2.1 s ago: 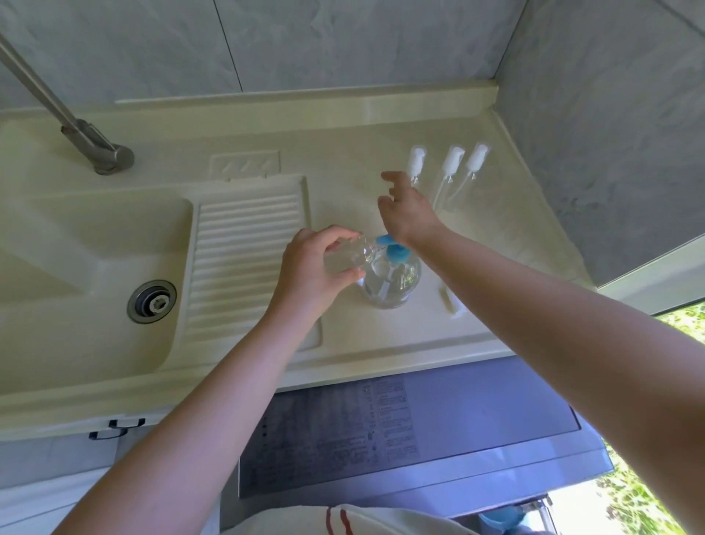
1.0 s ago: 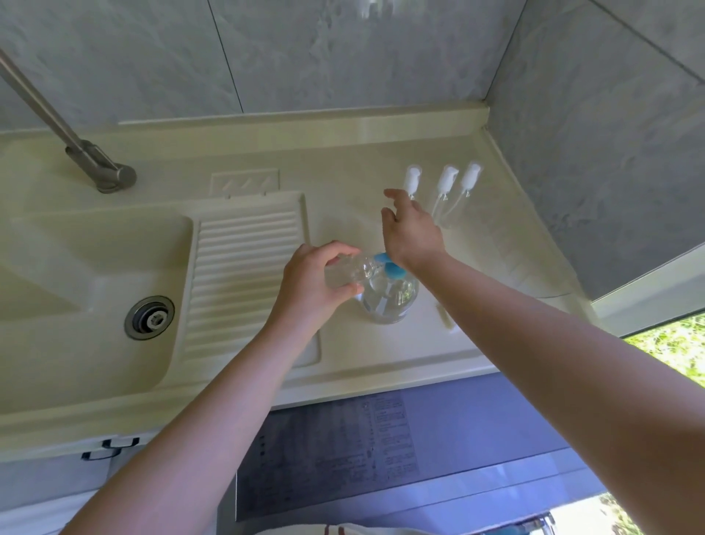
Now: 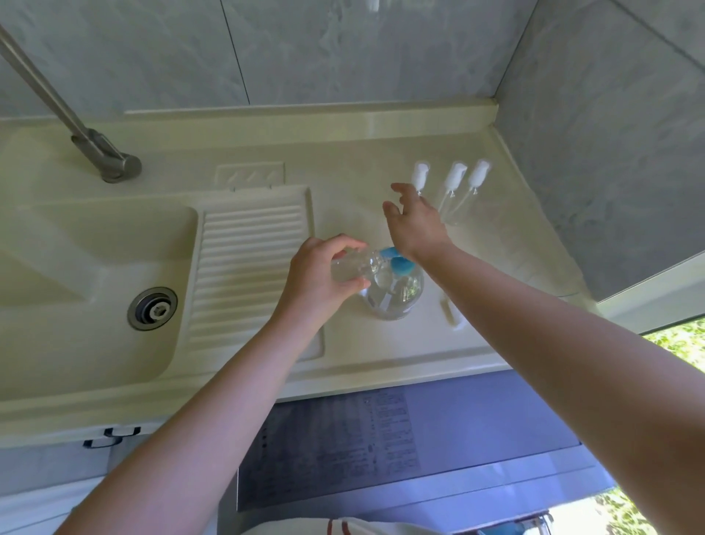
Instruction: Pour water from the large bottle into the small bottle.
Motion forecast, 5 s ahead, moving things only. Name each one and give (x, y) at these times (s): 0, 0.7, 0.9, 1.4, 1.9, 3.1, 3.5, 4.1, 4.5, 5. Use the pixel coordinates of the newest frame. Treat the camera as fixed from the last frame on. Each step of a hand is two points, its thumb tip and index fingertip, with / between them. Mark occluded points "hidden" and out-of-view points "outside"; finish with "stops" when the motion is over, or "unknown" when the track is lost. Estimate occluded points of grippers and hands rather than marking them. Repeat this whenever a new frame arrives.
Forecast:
right hand: (392, 200)/(394, 186) (387, 192)/(388, 186) (394, 194)/(393, 190) (397, 195)/(403, 183) (393, 191)/(401, 179) (388, 182)/(391, 178) (388, 184)/(393, 181) (393, 189)/(395, 189) (389, 183)/(393, 177) (395, 193)/(395, 189)

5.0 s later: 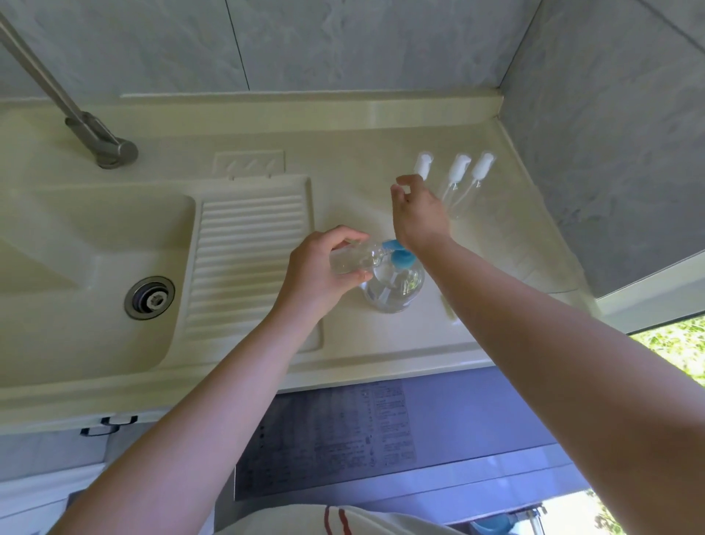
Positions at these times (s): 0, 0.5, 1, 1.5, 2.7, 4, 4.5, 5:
right hand: (398, 184)/(397, 180) (398, 176)/(400, 167) (403, 178)/(410, 166) (398, 181)/(405, 171) (399, 178)/(410, 160) (402, 181)/(411, 162) (401, 183)/(406, 165) (399, 182)/(400, 166)

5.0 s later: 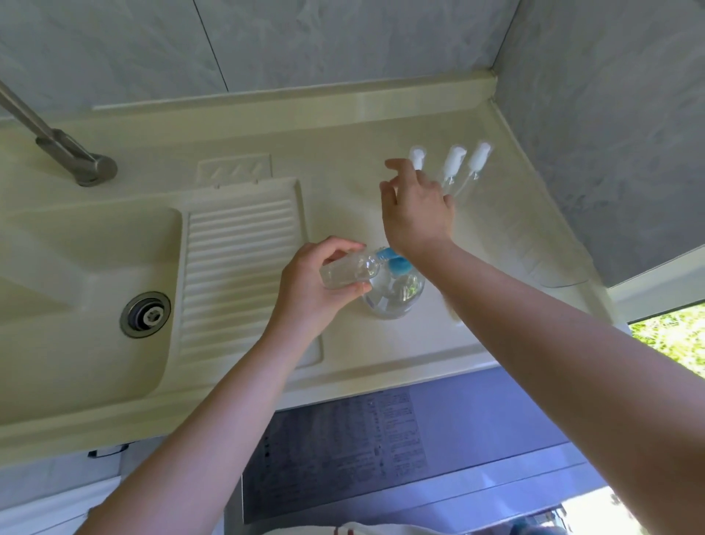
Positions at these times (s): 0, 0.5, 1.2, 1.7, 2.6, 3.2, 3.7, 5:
right hand: (391, 182)/(391, 164) (396, 185)/(398, 168) (405, 172)/(409, 155) (400, 183)/(406, 161) (409, 197)/(411, 159) (397, 192)/(410, 166) (393, 185)/(408, 157) (393, 189)/(395, 173)

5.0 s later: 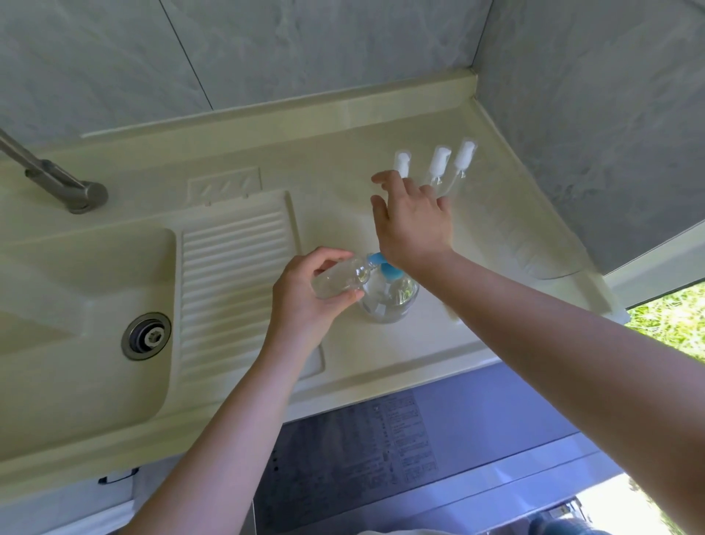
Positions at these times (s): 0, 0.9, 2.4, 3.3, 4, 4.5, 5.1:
right hand: (381, 195)/(381, 178) (382, 193)/(378, 165) (379, 199)/(376, 172) (385, 199)/(378, 171) (379, 191)/(369, 169) (387, 203)/(370, 175) (382, 204)/(364, 168)

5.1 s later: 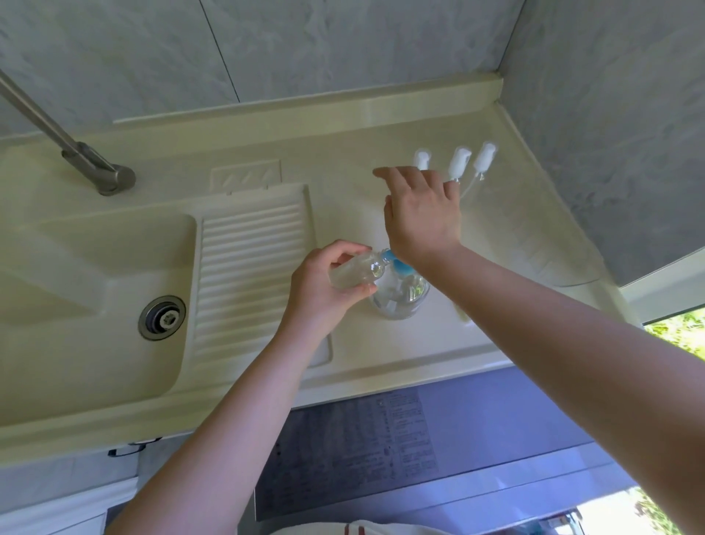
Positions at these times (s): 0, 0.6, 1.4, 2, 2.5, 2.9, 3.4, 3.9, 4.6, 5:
right hand: (399, 201)/(384, 165) (399, 196)/(391, 160) (400, 194)/(402, 161) (398, 194)/(402, 160) (401, 194)/(399, 160) (402, 194)/(400, 159) (405, 195)/(394, 156) (394, 192)/(392, 143) (402, 204)/(391, 156) (402, 190)/(401, 166)

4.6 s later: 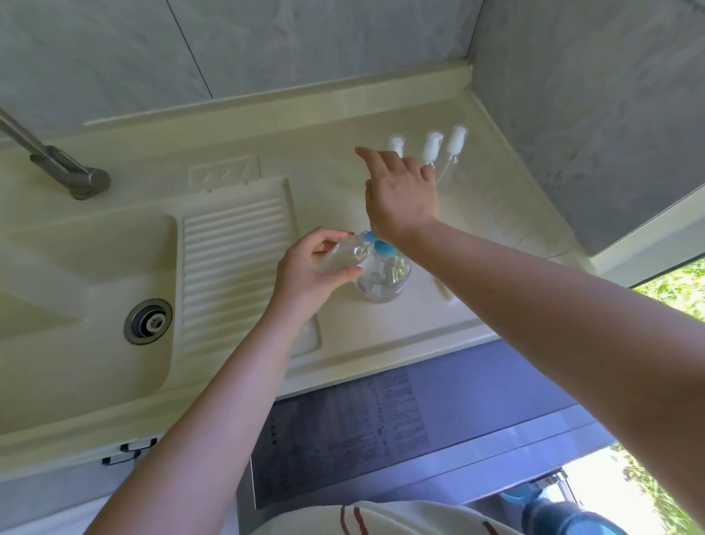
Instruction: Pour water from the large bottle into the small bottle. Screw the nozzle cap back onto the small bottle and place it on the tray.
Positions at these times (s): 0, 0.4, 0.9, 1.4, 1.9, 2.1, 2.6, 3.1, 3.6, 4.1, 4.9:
small clear plastic bottle: (343, 256) (341, 258) (341, 272) (326, 288) (314, 300) (312, 302) (295, 292) (268, 292) (253, 297) (276, 297) (280, 303)
white nozzle cap with dip tube: (446, 291) (446, 291) (446, 291) (445, 278) (475, 260) (499, 233) (452, 244) (403, 248) (366, 255) (278, 304) (259, 350)
left hand: (363, 271)/(351, 240) (363, 270)/(350, 241) (362, 282)/(344, 258) (347, 296)/(323, 271) (338, 307)/(314, 277) (334, 307)/(311, 280) (319, 299)/(290, 267) (300, 297)/(266, 267) (288, 300)/(254, 269) (312, 303)/(283, 268) (325, 313)/(292, 264)
right hand: (380, 189)/(365, 142) (379, 175)/(376, 152) (433, 224)/(428, 207) (436, 285)/(445, 263) (458, 247)/(476, 239) (477, 211)/(490, 211) (413, 197)/(424, 175) (393, 215)/(404, 166) (375, 195)/(390, 145) (311, 263)/(300, 195) (268, 202)/(366, 246)

